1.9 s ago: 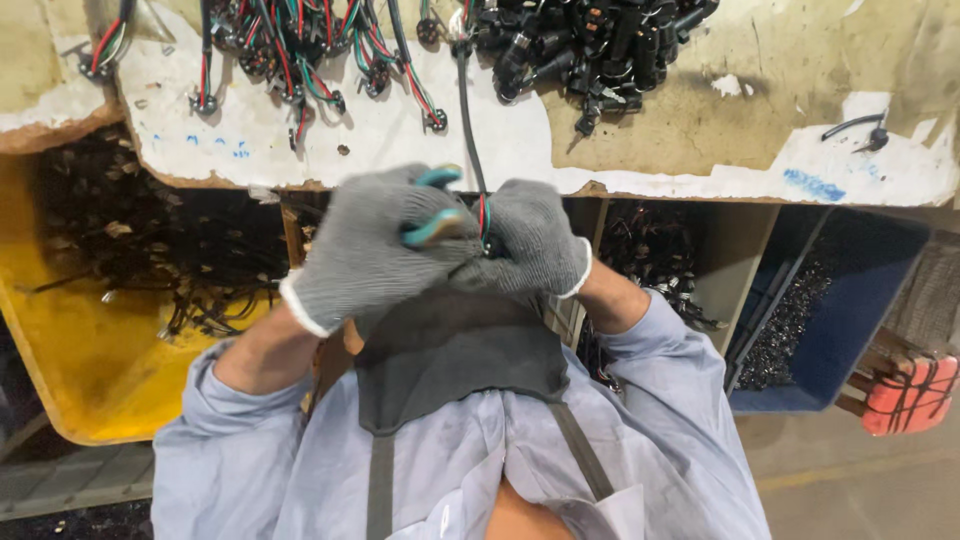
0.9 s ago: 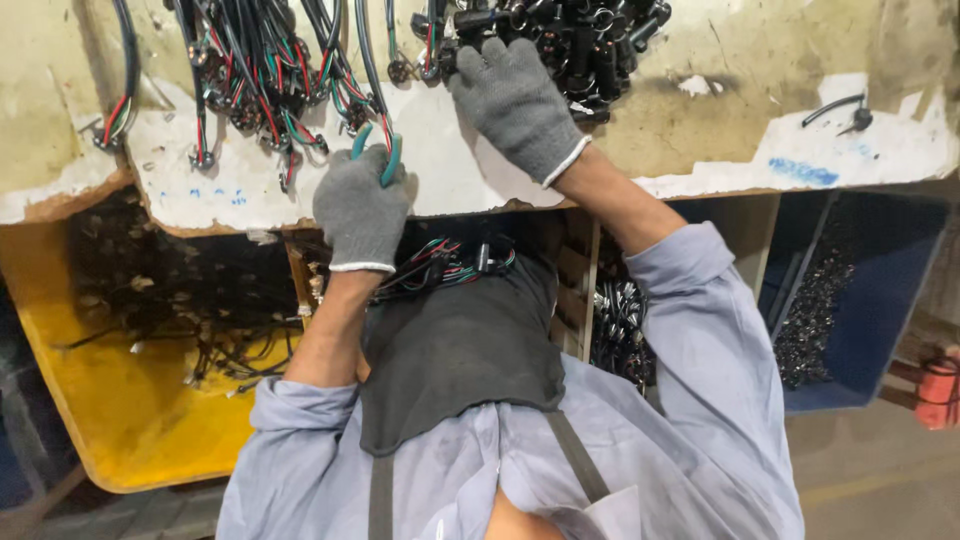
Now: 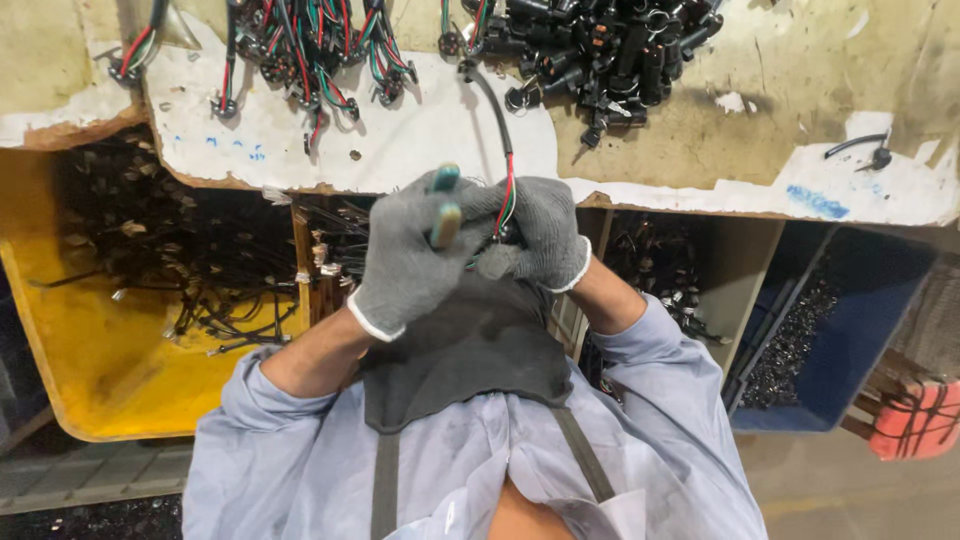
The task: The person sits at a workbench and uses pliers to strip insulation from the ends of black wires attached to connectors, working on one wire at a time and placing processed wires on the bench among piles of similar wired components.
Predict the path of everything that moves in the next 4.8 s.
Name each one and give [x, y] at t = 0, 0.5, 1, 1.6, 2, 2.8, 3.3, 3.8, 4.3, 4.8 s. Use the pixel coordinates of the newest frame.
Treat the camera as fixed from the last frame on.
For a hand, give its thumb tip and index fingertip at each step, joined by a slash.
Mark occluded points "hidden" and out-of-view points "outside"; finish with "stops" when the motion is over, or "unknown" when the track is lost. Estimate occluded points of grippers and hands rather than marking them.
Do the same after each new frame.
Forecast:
teal-handled pliers: [444, 207] [449, 414] [473, 20] [437, 127] [476, 122] [462, 185] [432, 197] [390, 295] [431, 132] [389, 135]
black cable with red and green leads: [501, 127] [442, 194] hidden hidden hidden hidden hidden hidden hidden hidden
black cable with red and green leads: hidden hidden hidden [500, 50] [500, 50] [524, 128] [518, 144] [456, 167] hidden hidden
black cable with red and green leads: [446, 13] [446, 13] [446, 17] [446, 20] [440, 25] [444, 50] [444, 50] [444, 50] [437, 44] [429, 38]
black cylindrical switch housing: hidden hidden hidden [585, 54] [626, 180] [515, 236] [512, 243] hidden hidden hidden
left hand: [471, 219]/[489, 188] [497, 416]/[511, 401] [471, 52]/[451, 31] [462, 127]/[451, 103] [469, 133]/[461, 128] [492, 225]/[503, 190] [476, 219]/[476, 212] [456, 369]/[458, 347] [456, 166]/[432, 156] [389, 158]/[393, 143]
right hand: [476, 279]/[470, 202] [456, 302]/[448, 274] [518, 83]/[523, 46] [577, 63]/[591, 38] [578, 143]/[601, 147] [478, 276]/[509, 225] [481, 286]/[499, 226] [453, 273]/[428, 239] [525, 131]/[521, 100] [620, 17]/[592, 1]

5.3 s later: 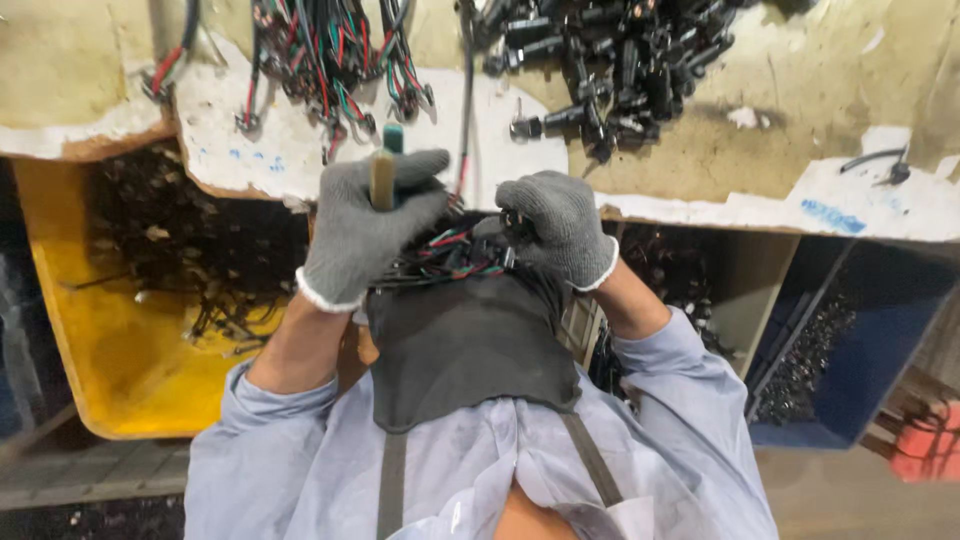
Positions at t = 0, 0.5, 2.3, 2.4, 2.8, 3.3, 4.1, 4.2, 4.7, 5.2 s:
teal-handled pliers: [386, 166] [304, 253] hidden [387, 75] [439, 159] [385, 148] [427, 215] [442, 220] [354, 266] [508, 513]
black cable with red and green leads: [468, 98] [487, 158] hidden hidden hidden hidden hidden hidden hidden hidden
black cable with red and green leads: hidden hidden hidden hidden hidden hidden [465, 136] [461, 149] [426, 195] [395, 235]
black cylindrical switch housing: [514, 224] [488, 258] hidden hidden hidden hidden hidden hidden hidden hidden
black cylindrical switch housing: hidden hidden [708, 107] [662, 137] [596, 181] [534, 222] [510, 256] [509, 260] hidden hidden
left hand: [440, 199]/[441, 165] [427, 319]/[452, 294] unknown
right hand: [475, 244]/[499, 199] [475, 268]/[479, 245] [676, 104]/[655, 83] [647, 141]/[621, 128] [536, 207]/[532, 199] [505, 230]/[518, 195] [483, 301]/[494, 240] [491, 314]/[488, 238] [457, 294]/[456, 251] [464, 328]/[469, 303]

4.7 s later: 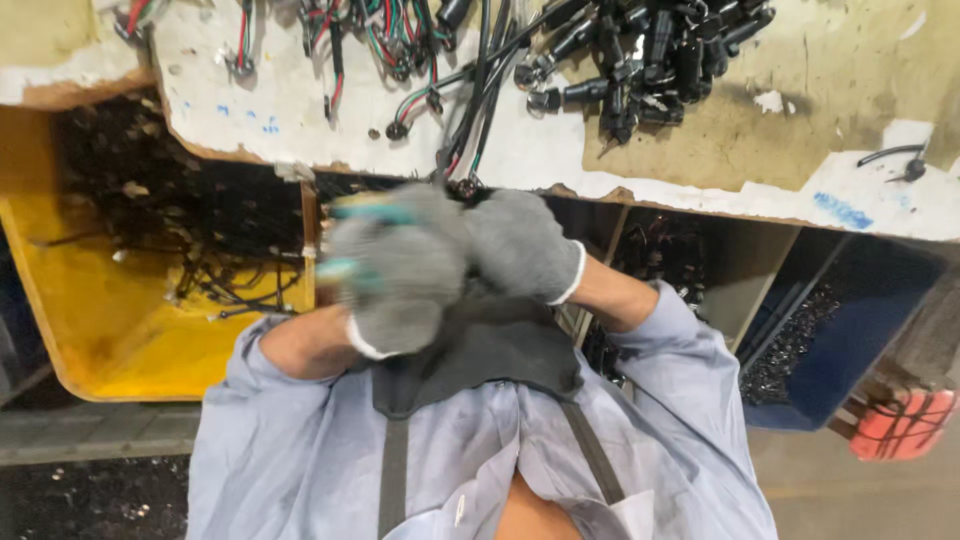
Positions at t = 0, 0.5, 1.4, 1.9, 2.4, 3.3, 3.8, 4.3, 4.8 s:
teal-handled pliers: [360, 245] [507, 498] [417, 153] [414, 146] [468, 187] [506, 172] [447, 150] [404, 127] [377, 195]
black cable with red and green leads: [432, 165] [397, 206] hidden hidden hidden hidden hidden hidden hidden
black cable with red and green leads: [474, 105] [474, 105] [475, 80] [476, 81] [537, 117] hidden hidden hidden hidden
black cable with red and green leads: [490, 108] [490, 108] [490, 108] [490, 108] [490, 108] [490, 108] [515, 68] [524, 92] [528, 129]
black cylindrical switch housing: [582, 93] [582, 93] [634, 109] [572, 180] [519, 242] hidden hidden hidden hidden
black cylindrical switch housing: hidden hidden hidden hidden hidden hidden [623, 107] [557, 219] [499, 236]
left hand: [451, 329]/[454, 298] [499, 477]/[512, 433] [413, 164]/[416, 152] [402, 164]/[429, 143] [505, 224]/[514, 185] [510, 196]/[498, 177] [450, 158]/[460, 140] [456, 171]/[462, 138] [453, 230]/[454, 191]
right hand: [459, 271]/[459, 226] [465, 307]/[472, 281] [618, 108]/[637, 81] [560, 213]/[557, 210] [490, 273]/[496, 198] [505, 261]/[505, 241] [600, 115]/[633, 100] [531, 229]/[547, 194] [466, 262]/[485, 224]

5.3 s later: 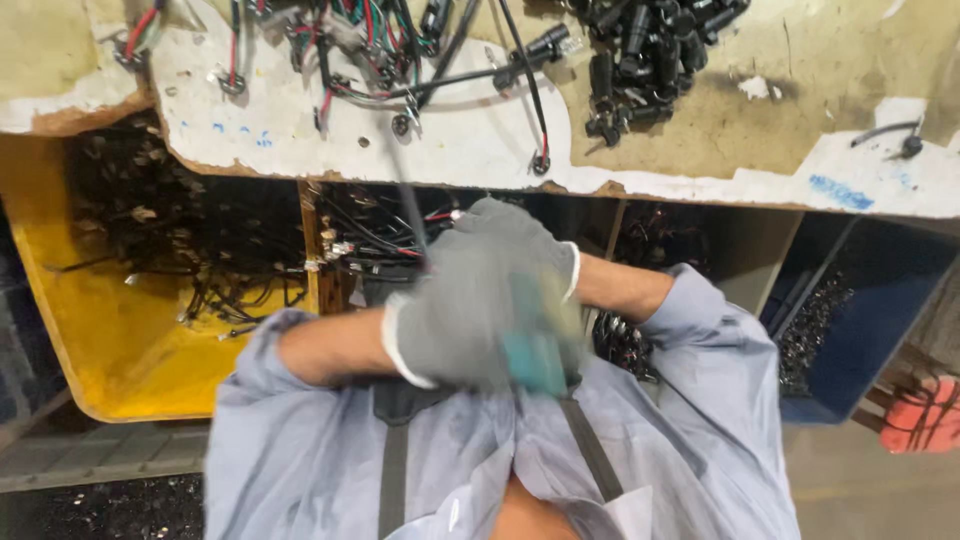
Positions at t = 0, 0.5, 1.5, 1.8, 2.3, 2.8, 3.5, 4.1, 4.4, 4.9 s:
teal-handled pliers: [537, 333] [468, 146] [441, 199] [413, 325] [366, 101] [358, 127] [307, 146] [307, 216] [451, 204] [453, 190]
black cable with red and green leads: [525, 63] [486, 66] [482, 105] [426, 156] hidden hidden hidden hidden hidden hidden
black cable with red and green leads: [442, 81] [442, 81] [442, 81] [442, 81] [460, 75] [455, 81] [408, 88] [379, 105] [466, 128] [469, 115]
black cylindrical switch housing: [543, 46] [543, 46] [543, 46] [543, 46] [581, 58] [617, 70] hidden hidden [520, 242] hidden
left hand: [547, 348]/[550, 322] [490, 159]/[481, 144] [459, 210]/[467, 170] [489, 356]/[503, 344] [360, 102]/[357, 95] [359, 142]/[371, 126] [392, 194]/[387, 131] [410, 232]/[399, 192] [497, 220]/[498, 173] [481, 216]/[485, 160]
right hand: [456, 297]/[457, 268] [562, 139]/[590, 116] [470, 260]/[491, 208] [461, 280]/[462, 253] [533, 104]/[526, 83] [604, 81]/[626, 57] [512, 236]/[525, 227] [521, 224]/[530, 217] [503, 302]/[515, 212] [485, 250]/[504, 203]

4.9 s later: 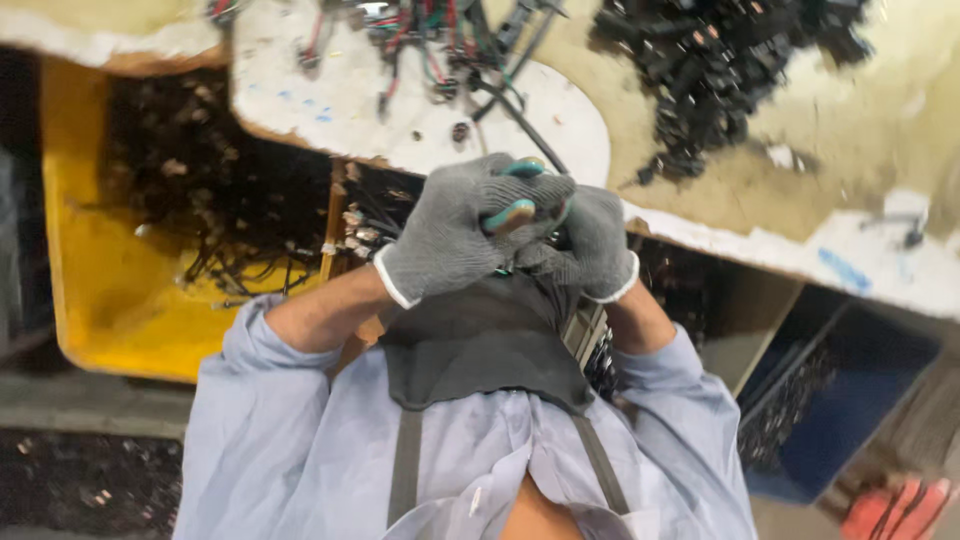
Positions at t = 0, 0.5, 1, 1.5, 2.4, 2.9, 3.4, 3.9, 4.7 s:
teal-handled pliers: [511, 195] [585, 392] [439, 145] [504, 141] [498, 122] [498, 134] [487, 124] [518, 182] [562, 477]
black cable with red and green leads: [528, 132] [458, 221] [452, 251] hidden hidden hidden hidden hidden hidden
black cable with red and green leads: [518, 63] [518, 63] [520, 101] [547, 61] [534, 47] [533, 52] [520, 51] [539, 108] [449, 219]
black cylindrical switch housing: hidden hidden hidden hidden hidden [520, 217] [551, 217] [563, 212] hidden
left hand: [532, 223]/[547, 172] [560, 326]/[577, 286] [465, 171]/[466, 158] [485, 158]/[490, 147] [483, 142]/[495, 132] [484, 154]/[493, 146] [495, 164]/[503, 140] [538, 206]/[544, 191] [554, 435]/[591, 406]
right hand: [519, 260]/[542, 220] [504, 297]/[501, 280] [621, 116]/[634, 88] outside [471, 241]/[473, 219] [504, 223]/[507, 197] [519, 219]/[539, 204] [521, 222]/[524, 192] [505, 298]/[500, 273]

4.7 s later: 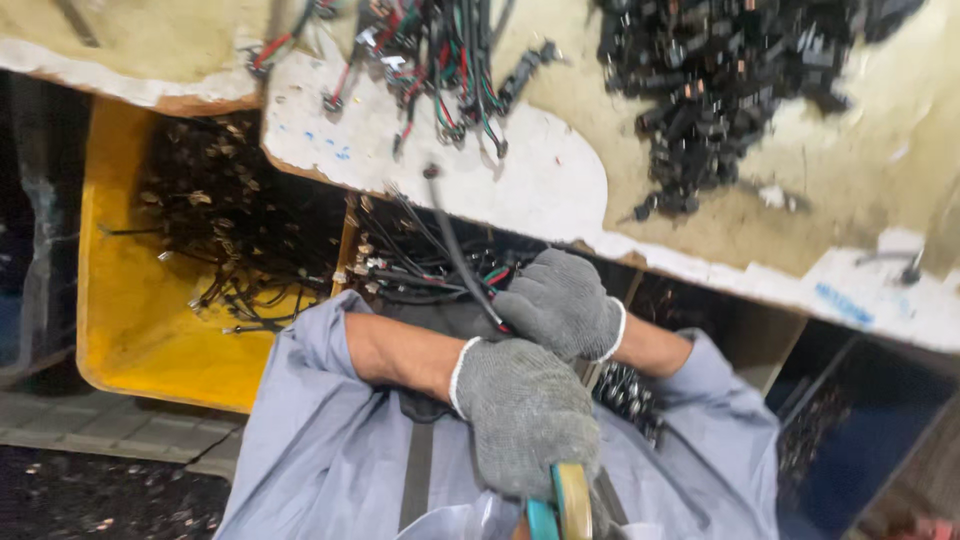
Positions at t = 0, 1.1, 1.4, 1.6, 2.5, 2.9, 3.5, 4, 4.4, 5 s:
teal-handled pliers: [558, 504] [497, 170] [493, 160] [476, 145] [497, 162] [507, 201] [435, 184] [422, 135] [491, 186] [510, 147]
black cable with red and green leads: hidden [500, 62] [499, 77] [492, 70] [488, 88] [489, 134] [471, 199] [461, 235] hidden hidden
black cable with red and green leads: hidden hidden hidden hidden hidden hidden hidden hidden [513, 109] [531, 65]
black cylindrical switch housing: hidden [637, 104] [638, 200] [598, 225] [578, 244] hidden hidden hidden hidden hidden
left hand: [551, 462]/[587, 434] [489, 172]/[473, 165] [481, 185]/[490, 175] [481, 176]/[490, 159] [523, 211]/[536, 163] [534, 223]/[545, 195] [473, 227]/[464, 212] [466, 169]/[448, 167] [495, 200]/[493, 186] [518, 192]/[501, 161]
right hand: [508, 328]/[503, 303] [613, 116]/[633, 91] [603, 180]/[619, 177] [568, 216]/[586, 207] [540, 244]/[565, 223] [516, 256]/[536, 228] [489, 350]/[494, 313] [472, 342]/[460, 334] [643, 191]/[675, 179] [783, 203]/[711, 185]

